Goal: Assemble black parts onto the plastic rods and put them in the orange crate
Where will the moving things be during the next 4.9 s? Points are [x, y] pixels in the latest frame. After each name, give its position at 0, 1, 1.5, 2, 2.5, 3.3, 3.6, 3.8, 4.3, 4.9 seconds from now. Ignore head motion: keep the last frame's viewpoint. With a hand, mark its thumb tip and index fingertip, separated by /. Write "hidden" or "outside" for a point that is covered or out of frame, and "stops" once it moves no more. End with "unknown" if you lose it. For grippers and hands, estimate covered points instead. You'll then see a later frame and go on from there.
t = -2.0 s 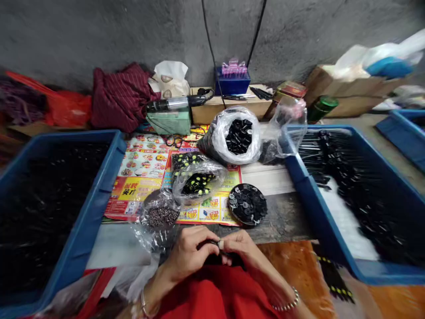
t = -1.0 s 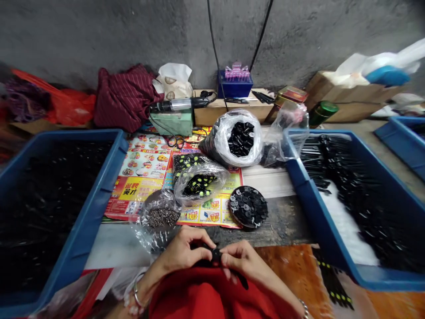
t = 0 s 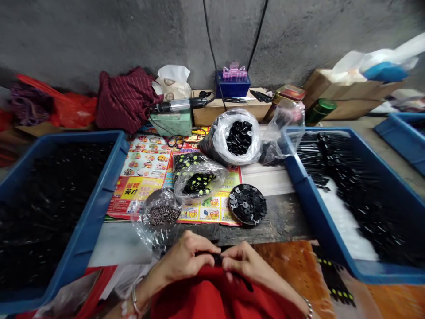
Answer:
black plastic rod: [230, 268] [231, 264] [233, 266] [229, 266] [220, 254] [232, 268] [222, 250] [224, 250] [222, 252] [220, 254]
left hand: [212, 261]/[222, 257] [219, 259]/[223, 258] [216, 259]/[219, 258] [214, 260]/[217, 259] [214, 251]/[218, 250] [213, 258]/[224, 253] [213, 241]/[217, 244] [212, 244]/[219, 238] [210, 248]/[217, 243] [206, 249]/[213, 252]
right hand: [217, 264]/[227, 283] [222, 259]/[221, 271] [221, 261]/[225, 276] [218, 259]/[228, 283] [221, 256]/[220, 269] [221, 254]/[225, 272] [218, 251]/[219, 263] [221, 248]/[218, 259] [219, 253]/[222, 270] [232, 256]/[217, 249]

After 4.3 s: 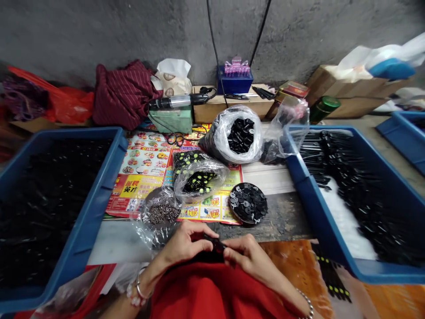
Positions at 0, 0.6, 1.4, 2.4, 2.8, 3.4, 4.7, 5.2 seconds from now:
black plastic rod: [222, 250] [221, 252] [230, 263] [232, 267] [229, 265] [240, 232] [232, 231] [223, 232]
left hand: [211, 246]/[218, 241] [207, 248]/[214, 250] [210, 251]/[220, 246] [218, 261]/[225, 259] [216, 261]/[223, 258] [230, 253]/[232, 241] [227, 247]/[223, 233] [220, 242]/[226, 220]
right hand: [220, 251]/[222, 268] [232, 255]/[218, 247] [217, 259]/[219, 266] [222, 266]/[218, 274] [222, 260]/[222, 274] [244, 222]/[243, 212] [240, 220]/[236, 210] [228, 226]/[225, 217]

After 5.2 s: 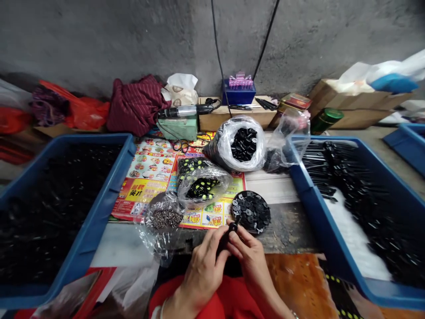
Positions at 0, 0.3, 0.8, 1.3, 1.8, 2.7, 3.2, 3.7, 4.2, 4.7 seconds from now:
black plastic rod: [224, 240] [215, 231] [190, 224] [193, 220] [211, 232] [214, 236] stops
black cap with yellow-green dot: hidden hidden hidden [207, 211] [217, 232] stops
left hand: [221, 250]/[228, 228] [209, 241]/[219, 226] [190, 226]/[191, 216] [194, 224]/[196, 214] [212, 237]/[212, 227] [215, 241]/[215, 232] [216, 243]/[217, 234] [217, 242]/[219, 235] [218, 242]/[218, 233] [215, 242]/[216, 232]
right hand: [230, 234]/[227, 224] [222, 234]/[218, 225] [200, 194]/[193, 192] [206, 211]/[204, 207] [216, 234]/[219, 231] [218, 235]/[220, 233] [220, 236]/[223, 235] [223, 233]/[226, 232] [225, 235]/[225, 232] [224, 233]/[220, 228]

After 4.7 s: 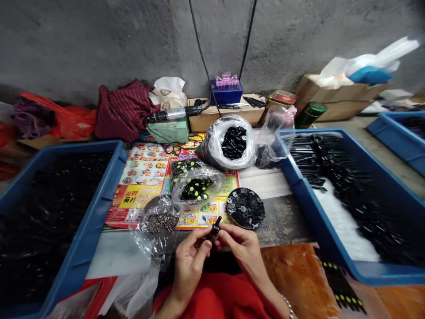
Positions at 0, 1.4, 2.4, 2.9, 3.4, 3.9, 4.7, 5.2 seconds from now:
black plastic rod: [211, 237] [215, 235] [217, 236] [224, 237] [223, 238] [227, 234] [222, 235] [221, 234]
black cap with yellow-green dot: [215, 229] [218, 230] [221, 232] [226, 234] [226, 233] [235, 223] [227, 229] [224, 229]
left hand: [211, 242]/[212, 231] [215, 242]/[215, 231] [218, 241]/[217, 232] [223, 241]/[223, 234] [224, 241]/[223, 234] [223, 247]/[221, 238] [221, 242]/[222, 229] [223, 244]/[222, 225]
right hand: [219, 232]/[215, 227] [222, 229]/[219, 232] [219, 239]/[218, 244] [227, 229]/[224, 227] [227, 233]/[224, 228] [235, 224]/[231, 220] [230, 229]/[226, 225] [226, 234]/[223, 231]

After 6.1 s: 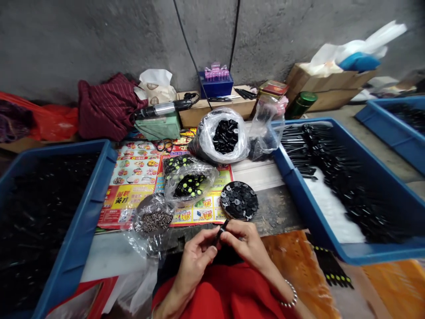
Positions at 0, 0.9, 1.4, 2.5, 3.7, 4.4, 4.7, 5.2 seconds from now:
black plastic rod: [218, 237] [225, 235] [229, 231] [228, 235] [229, 241] [232, 240] stops
black cap with yellow-green dot: [222, 229] [228, 231] [236, 220] [233, 226] [233, 233] [236, 231] [239, 226] [239, 222]
left hand: [221, 246]/[221, 229] [224, 245]/[224, 229] [224, 243]/[221, 235] [225, 246]/[221, 236] [223, 251]/[221, 246] [224, 252]/[223, 246] [230, 247]/[224, 239] [231, 255]/[225, 237]
right hand: [221, 232]/[225, 247] [227, 231]/[228, 248] [237, 223]/[241, 230] [225, 242]/[221, 245] [226, 248]/[225, 254] [229, 247]/[223, 247] [230, 242]/[226, 238] [236, 236]/[230, 228]

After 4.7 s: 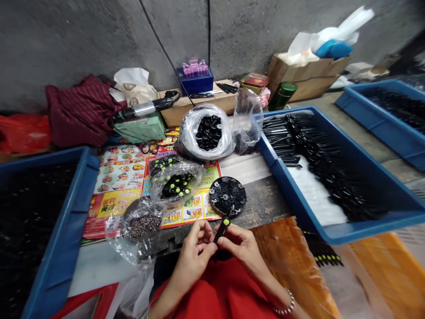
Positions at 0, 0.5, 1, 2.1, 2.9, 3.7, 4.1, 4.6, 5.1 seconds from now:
black cap with yellow-green dot: [226, 222] [226, 219] [227, 222] [232, 223] [224, 230] stops
left hand: [218, 244]/[211, 237] [219, 252]/[213, 234] [212, 252]/[210, 236] [213, 248]/[215, 236] [216, 243]/[221, 230] stops
right hand: [217, 239]/[214, 236] [222, 233]/[218, 225] [222, 235]/[218, 226] [224, 231]/[220, 225] [223, 234]/[226, 245] [224, 234]/[231, 252] [223, 234]/[230, 249] [227, 234]/[230, 250] [226, 234]/[222, 235]

